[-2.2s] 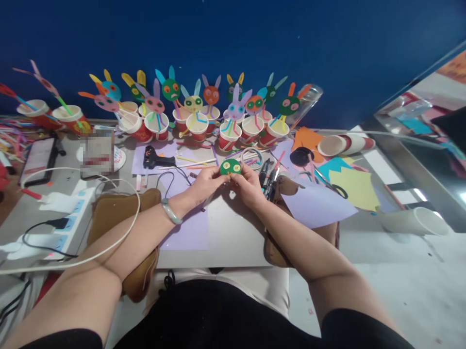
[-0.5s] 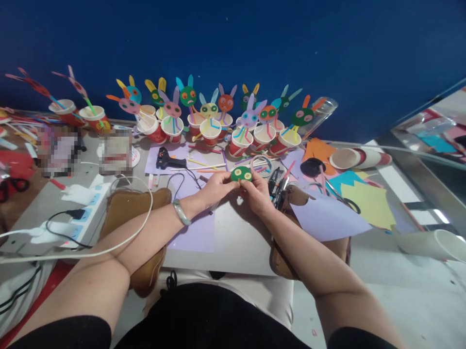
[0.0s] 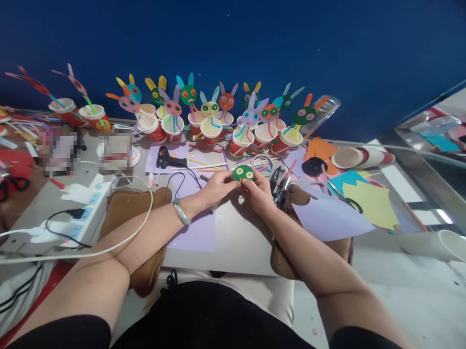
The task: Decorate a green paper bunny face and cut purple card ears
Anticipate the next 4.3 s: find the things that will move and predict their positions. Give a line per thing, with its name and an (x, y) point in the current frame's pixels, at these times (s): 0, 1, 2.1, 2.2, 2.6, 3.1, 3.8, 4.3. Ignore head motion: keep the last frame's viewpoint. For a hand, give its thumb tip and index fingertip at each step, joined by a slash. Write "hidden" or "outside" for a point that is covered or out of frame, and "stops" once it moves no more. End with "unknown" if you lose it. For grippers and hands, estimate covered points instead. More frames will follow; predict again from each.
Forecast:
right hand: (240, 179)/(244, 180) (238, 179)/(240, 178) (237, 179)/(240, 177) (237, 179)/(240, 177) (242, 178)/(248, 172) (222, 145)/(226, 129) (255, 172)/(258, 175) (247, 178)/(253, 184)

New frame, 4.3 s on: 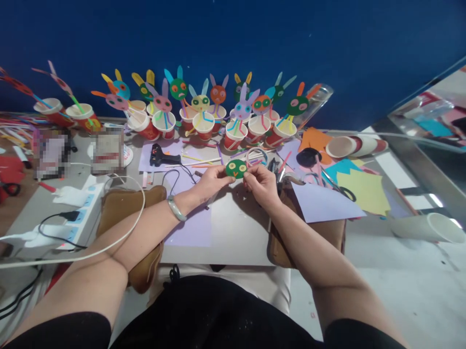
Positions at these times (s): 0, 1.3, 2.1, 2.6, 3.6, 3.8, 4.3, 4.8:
green paper bunny face: (236, 169) (240, 170) (226, 201) (227, 206) (227, 223) stops
left hand: (237, 182)/(235, 177) (227, 185)/(227, 173) (210, 180)/(210, 177) (212, 174)/(213, 172) (208, 183)/(226, 181) (206, 176)/(221, 170) (212, 175)/(220, 168) (221, 186)/(221, 186)
right hand: (241, 172)/(247, 178) (243, 171)/(251, 175) (234, 200)/(236, 200) (234, 203)/(238, 206) (233, 217)/(239, 218) stops

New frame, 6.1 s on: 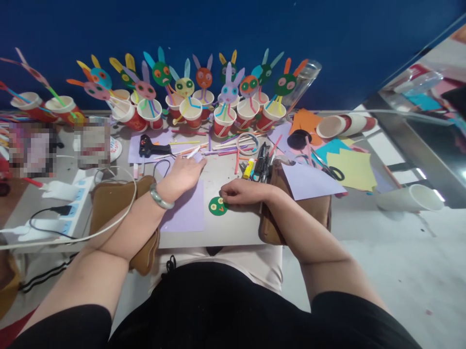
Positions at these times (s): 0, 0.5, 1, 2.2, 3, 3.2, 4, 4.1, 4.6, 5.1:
green paper bunny face: (218, 206) (218, 206) (218, 206) (218, 206) (216, 207) (215, 198) (218, 188) (219, 189) (220, 182) (219, 177)
left hand: (195, 169)/(206, 163) (207, 175)/(218, 171) (213, 172)/(225, 167) (209, 166)/(209, 169) (210, 169)/(210, 174) (214, 170)/(208, 175) (209, 168)/(212, 170) (209, 169)/(212, 171) (213, 175)/(214, 174) (218, 191)/(220, 190)
right hand: (225, 202)/(231, 202) (226, 202)/(232, 202) (226, 202)/(232, 203) (225, 202)/(233, 203) (221, 203)/(231, 202) (219, 196)/(230, 195) (225, 184)/(230, 189) (226, 182)/(230, 188) (229, 178)/(230, 182) (230, 175)/(229, 179)

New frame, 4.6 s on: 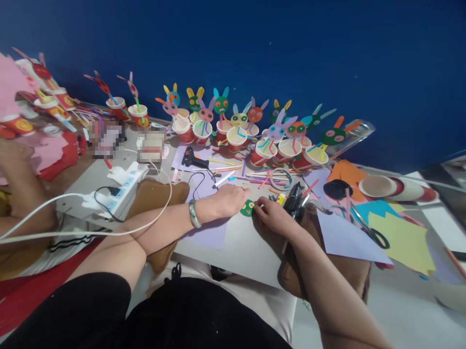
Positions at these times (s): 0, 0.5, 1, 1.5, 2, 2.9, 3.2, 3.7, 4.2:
left hand: (243, 199)/(243, 198) (245, 216)/(246, 216) (240, 222)/(247, 209) (238, 230)/(245, 211) (241, 230)/(242, 209) (241, 226)/(241, 212) (242, 227)/(241, 218) (240, 229)/(242, 214) (239, 228)/(239, 216)

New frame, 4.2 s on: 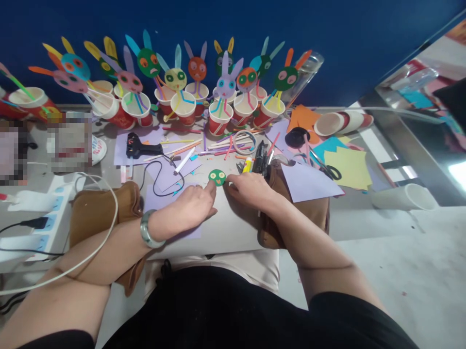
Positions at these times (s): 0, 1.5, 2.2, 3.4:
left hand: (213, 207)/(210, 195) (212, 205)/(212, 192) (211, 206)/(214, 189) (210, 198)/(214, 192)

